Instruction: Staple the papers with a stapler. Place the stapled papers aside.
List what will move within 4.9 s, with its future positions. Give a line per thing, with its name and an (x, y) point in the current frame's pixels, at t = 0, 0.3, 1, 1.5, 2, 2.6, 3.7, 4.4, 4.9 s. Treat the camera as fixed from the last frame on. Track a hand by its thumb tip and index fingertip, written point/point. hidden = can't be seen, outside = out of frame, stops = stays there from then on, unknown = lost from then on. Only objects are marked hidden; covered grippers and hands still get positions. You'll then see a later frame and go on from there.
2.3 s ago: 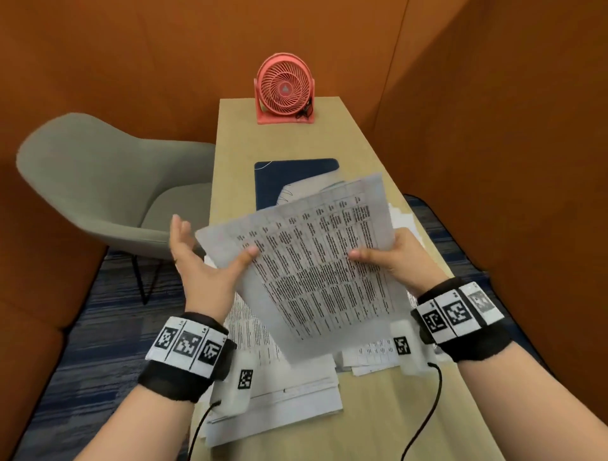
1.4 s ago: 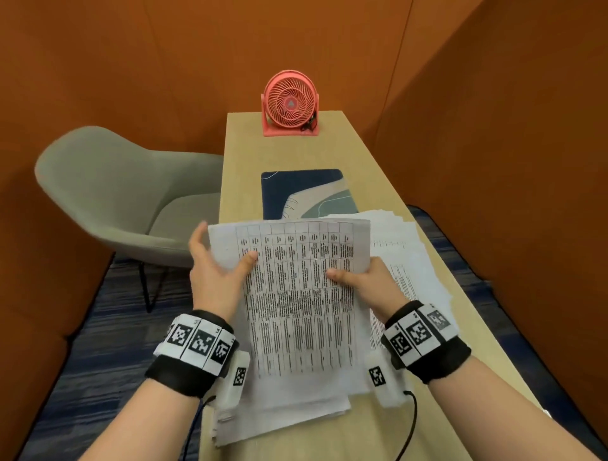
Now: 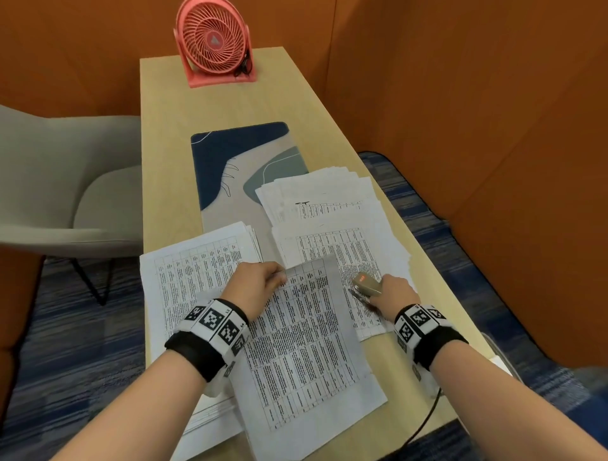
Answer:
beige stapler: (369, 287) (372, 222) (329, 245) (348, 235) (301, 280) (253, 289) (380, 268) (348, 263) (277, 295)
set of printed sheets: (302, 350) (302, 353) (297, 386) (294, 382) (234, 316) (197, 307) (189, 289) stops
set of printed sheets: (337, 261) (337, 261) (337, 261) (337, 261) (337, 261) (337, 261) (337, 260) (294, 333) (232, 410)
left hand: (285, 270)/(284, 276) (290, 273)/(291, 276) (301, 283)/(303, 288) (291, 281)/(294, 282) (215, 227)/(222, 233) (185, 324)/(158, 309) (297, 265)/(296, 253) (261, 264)/(249, 247) (239, 294)/(240, 308)
right hand: (371, 298)/(381, 290) (355, 223)/(369, 216) (306, 252)/(330, 199) (322, 243)/(360, 201) (279, 296)/(289, 282) (234, 291)/(246, 292) (365, 269)/(371, 274) (331, 277)/(333, 265) (270, 305)/(261, 264)

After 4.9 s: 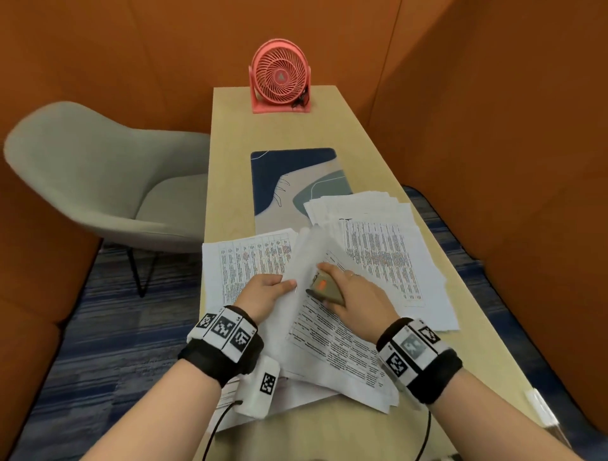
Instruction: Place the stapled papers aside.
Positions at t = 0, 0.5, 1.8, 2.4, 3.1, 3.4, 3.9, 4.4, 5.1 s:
beige stapler: (328, 289) (314, 285) (321, 291) (348, 304) (592, 457) outside (554, 365) (401, 298) hidden
set of printed sheets: (333, 328) (304, 331) (312, 340) (354, 323) (437, 332) (428, 331) (515, 326) (433, 280) (392, 282)
left hand: (295, 283)/(295, 295) (297, 287)/(299, 301) (298, 294)/(304, 300) (310, 298)/(314, 290) (304, 294)/(307, 287) (302, 288)/(303, 284) (317, 285)/(344, 286) (312, 273)/(340, 247) (310, 273)/(332, 246)
right hand: (320, 297)/(316, 259) (295, 291)/(303, 261) (300, 290)/(307, 263) (319, 292)/(328, 281) outside (606, 444)/outside (553, 362)/(579, 362) (400, 287)/(405, 273) (362, 264)/(363, 264)

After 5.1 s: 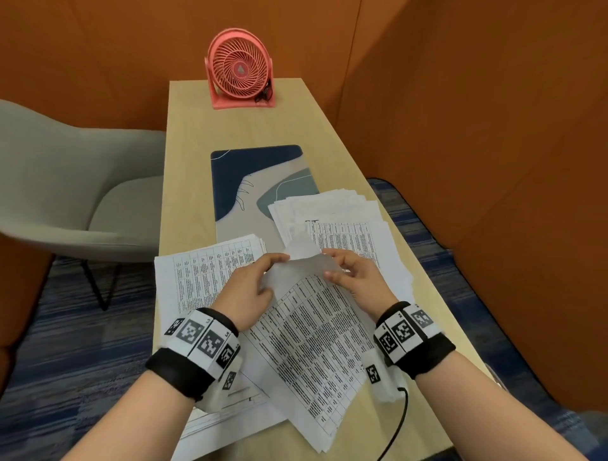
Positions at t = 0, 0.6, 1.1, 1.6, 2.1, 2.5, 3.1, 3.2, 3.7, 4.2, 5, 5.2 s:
beige stapler: hidden hidden hidden hidden hidden hidden hidden hidden (390, 313) (390, 313) (323, 236) (316, 250)
set of printed sheets: (309, 342) (308, 355) (307, 366) (298, 355) (236, 269) (213, 300) (250, 352) (262, 366) (281, 376) (299, 374) (303, 379) (299, 383)
left hand: (267, 288)/(290, 257) (282, 287)/(290, 264) (289, 300)/(287, 264) (275, 283)/(292, 268) (197, 252)/(189, 238) (178, 259)/(168, 253) (198, 271)/(196, 269) (209, 286)/(178, 270) (277, 284)/(286, 264) (279, 287)/(281, 290) (295, 284)/(296, 284) (293, 284)/(293, 283)
right hand: (323, 274)/(324, 274) (324, 286)/(320, 282) (319, 293)/(315, 287) (309, 302)/(311, 280) (305, 243)/(303, 227) (276, 253)/(276, 245) (289, 261)/(293, 260) (291, 279)/(300, 277) (294, 301)/(304, 301) (333, 287)/(340, 283) (308, 249)/(330, 245) (306, 265)/(330, 264)

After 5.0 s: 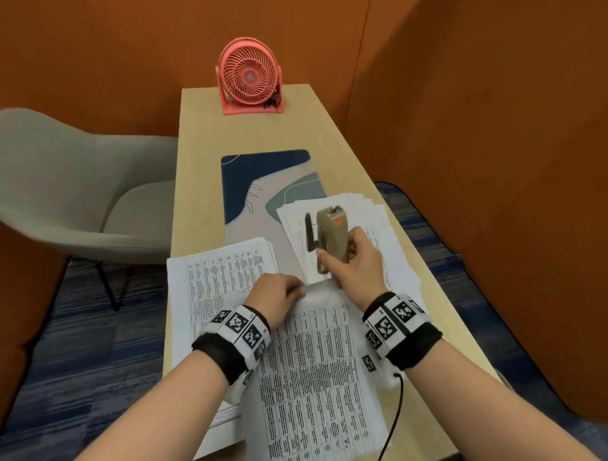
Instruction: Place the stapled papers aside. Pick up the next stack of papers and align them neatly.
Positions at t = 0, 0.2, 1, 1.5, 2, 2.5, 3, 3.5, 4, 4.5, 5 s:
beige stapler: (332, 238) (324, 252) (335, 257) (310, 280) (273, 290) (330, 269) (412, 301) (407, 302) (419, 276) (388, 281) (391, 265)
set of printed sheets: (312, 378) (307, 382) (299, 388) (249, 331) (227, 324) (233, 311) stops
set of printed sheets: (380, 261) (380, 261) (380, 261) (380, 261) (380, 261) (380, 261) (361, 251) (379, 260) (385, 265) (366, 296) (355, 307)
left hand: (304, 285)/(304, 285) (301, 286)/(302, 285) (300, 292)/(302, 290) (235, 239)/(240, 245) (194, 313)/(170, 310) (225, 288)/(208, 267) (326, 301)/(323, 306) (333, 299)/(313, 272) (311, 312)/(313, 295) (311, 264)/(280, 216) (313, 255)/(313, 256)
right hand: (317, 251)/(337, 247) (314, 267)/(337, 266) (323, 261)/(340, 224) (295, 288)/(298, 280) (265, 291)/(271, 292) (319, 273)/(328, 273) (398, 299)/(408, 309) (395, 302)/(405, 307) (405, 269)/(401, 272) (369, 287)/(373, 278) (378, 277)/(380, 261)

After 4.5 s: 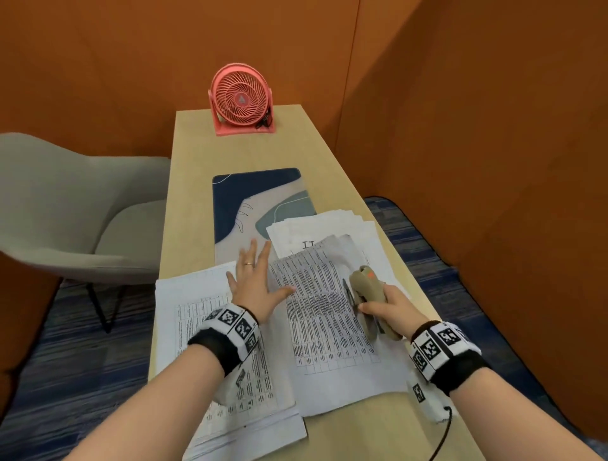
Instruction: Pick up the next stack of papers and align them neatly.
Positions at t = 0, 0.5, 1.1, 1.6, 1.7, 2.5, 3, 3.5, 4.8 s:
beige stapler: (371, 300) (374, 283) (297, 306) (257, 312) (254, 311) (256, 307) (259, 326) (266, 342) (574, 452)
set of printed sheets: (331, 323) (333, 322) (313, 324) (278, 334) (277, 333) (283, 313) (279, 339) (291, 361) (311, 335)
left hand: (296, 284)/(265, 237) (298, 275)/(298, 275) (254, 285)/(266, 294) (234, 315)/(243, 315) (233, 312)/(242, 316) (233, 309)/(243, 307) (240, 331)/(238, 341) (250, 338)/(252, 350) (269, 337)/(266, 328)
right hand: (354, 306)/(357, 297) (362, 296)/(365, 280) (272, 317)/(293, 297) (233, 327)/(256, 307) (230, 327)/(253, 307) (228, 324)/(256, 306) (234, 338)/(246, 310) (248, 352)/(253, 324) (548, 428)/(584, 438)

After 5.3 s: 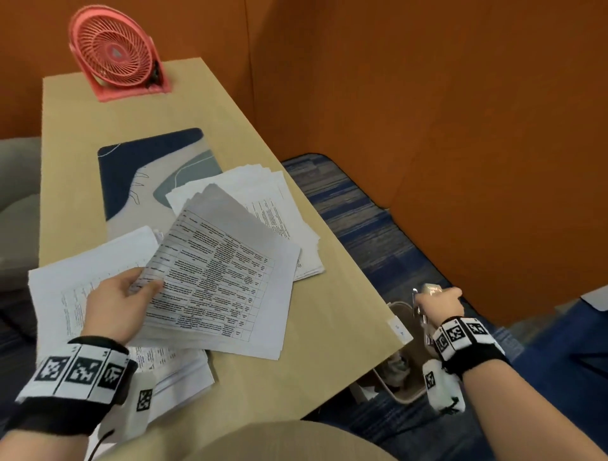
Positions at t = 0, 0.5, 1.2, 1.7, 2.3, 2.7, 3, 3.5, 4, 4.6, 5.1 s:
beige stapler: (427, 306) (284, 246) hidden hidden hidden hidden hidden hidden (250, 248) stops
set of printed sheets: (217, 280) (174, 290) (174, 291) (194, 298) (182, 294) (188, 297) (185, 300) (65, 260) (38, 280) (33, 304) (52, 341)
left hand: (163, 277)/(156, 270) (110, 288)/(117, 283) (121, 270)/(97, 216) (146, 281)/(148, 252) (137, 272)/(119, 222) (137, 274)/(144, 243) (132, 262)/(137, 251) outside outside outside (25, 252)/(41, 218)
right hand: (417, 301)/(444, 298) (279, 234)/(281, 210) (216, 236)/(216, 230) (212, 236)/(193, 191) (190, 226)/(199, 224) (192, 247)/(193, 247) (187, 250)/(193, 235) (127, 216)/(123, 195) (86, 256)/(80, 236) (76, 242)/(78, 237) (79, 280)/(89, 274)

